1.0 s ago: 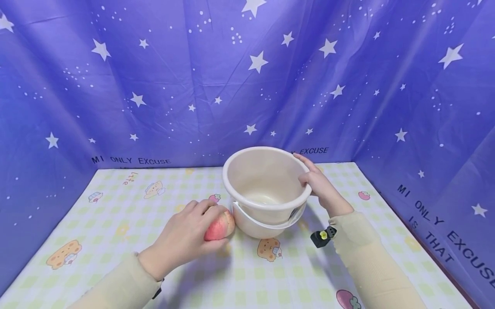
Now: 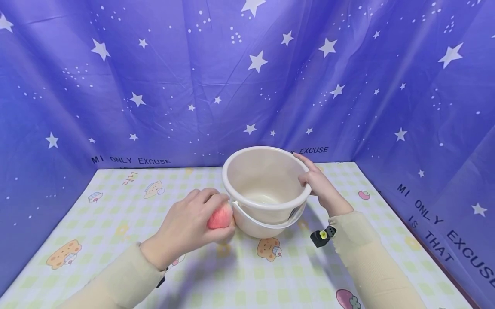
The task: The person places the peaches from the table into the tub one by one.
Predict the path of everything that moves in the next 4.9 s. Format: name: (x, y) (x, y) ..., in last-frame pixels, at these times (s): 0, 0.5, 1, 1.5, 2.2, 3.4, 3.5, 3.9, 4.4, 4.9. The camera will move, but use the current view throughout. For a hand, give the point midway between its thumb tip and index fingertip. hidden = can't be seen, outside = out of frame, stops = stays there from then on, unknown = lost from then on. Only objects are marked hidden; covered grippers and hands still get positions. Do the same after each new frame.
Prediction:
pink-red peach: (220, 215) (220, 207) (221, 198) (224, 190) (232, 180) (247, 171) (250, 171) (257, 172) (263, 170) (263, 170)
left hand: (234, 213) (238, 206) (238, 197) (242, 187) (249, 179) (264, 170) (267, 170) (274, 170) (279, 170) (278, 170)

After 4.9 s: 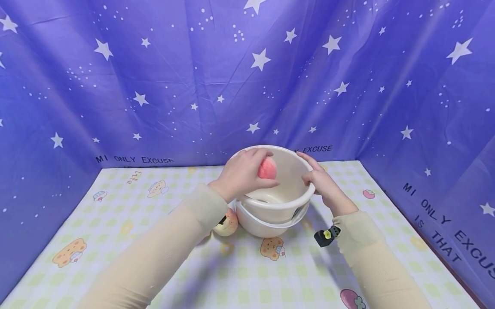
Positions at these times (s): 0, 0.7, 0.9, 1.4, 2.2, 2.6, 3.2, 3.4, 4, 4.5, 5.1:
pink-red peach: (266, 169) (268, 170) (268, 170) (269, 171) (277, 196) stops
left hand: (282, 169) (281, 170) (281, 170) (282, 171) (283, 170) (282, 168) (269, 165) (262, 165) (242, 166) (233, 170) (227, 172)

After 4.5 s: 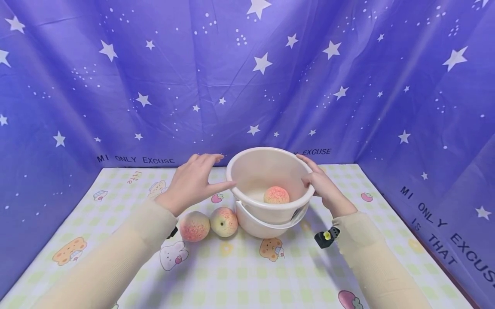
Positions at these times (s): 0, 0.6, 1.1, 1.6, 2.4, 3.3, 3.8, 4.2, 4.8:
left hand: (234, 171) (228, 173) (226, 177) (224, 182) (221, 186) (217, 201) (215, 206) (214, 210) (215, 217)

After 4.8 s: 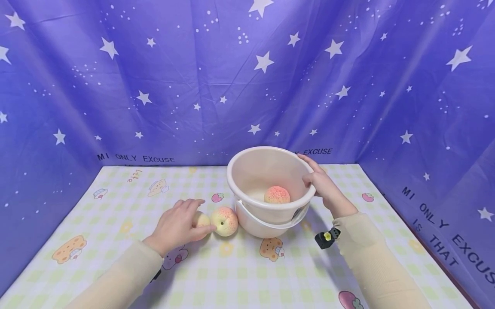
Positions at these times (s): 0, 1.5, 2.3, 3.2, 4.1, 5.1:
yellow-pink peach: (196, 227) (197, 226) (198, 225) (198, 225) (197, 219) (195, 212)

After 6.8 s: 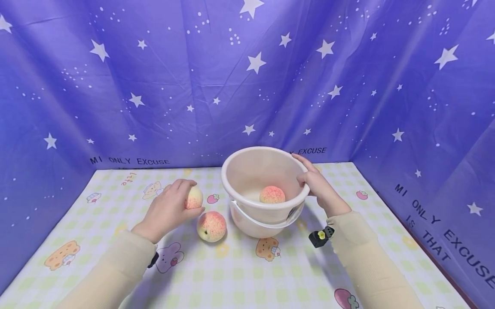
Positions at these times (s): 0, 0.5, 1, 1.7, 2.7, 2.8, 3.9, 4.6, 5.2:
yellow-pink peach: (191, 197) (191, 194) (194, 190) (195, 187) (199, 181) (199, 180) (206, 175) (213, 170) (218, 166)
left hand: (204, 197) (204, 192) (207, 188) (208, 185) (211, 179) (212, 178) (221, 172) (226, 168) (231, 164)

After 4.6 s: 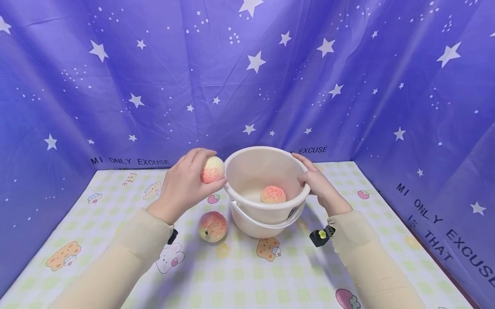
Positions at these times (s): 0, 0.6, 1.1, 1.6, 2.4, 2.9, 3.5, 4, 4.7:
yellow-pink peach: (213, 170) (218, 166) (224, 161) (231, 159) (246, 164) (249, 170) (256, 171) (259, 168) (261, 168)
left hand: (226, 168) (231, 164) (238, 159) (245, 158) (259, 162) (263, 168) (269, 170) (272, 168) (274, 168)

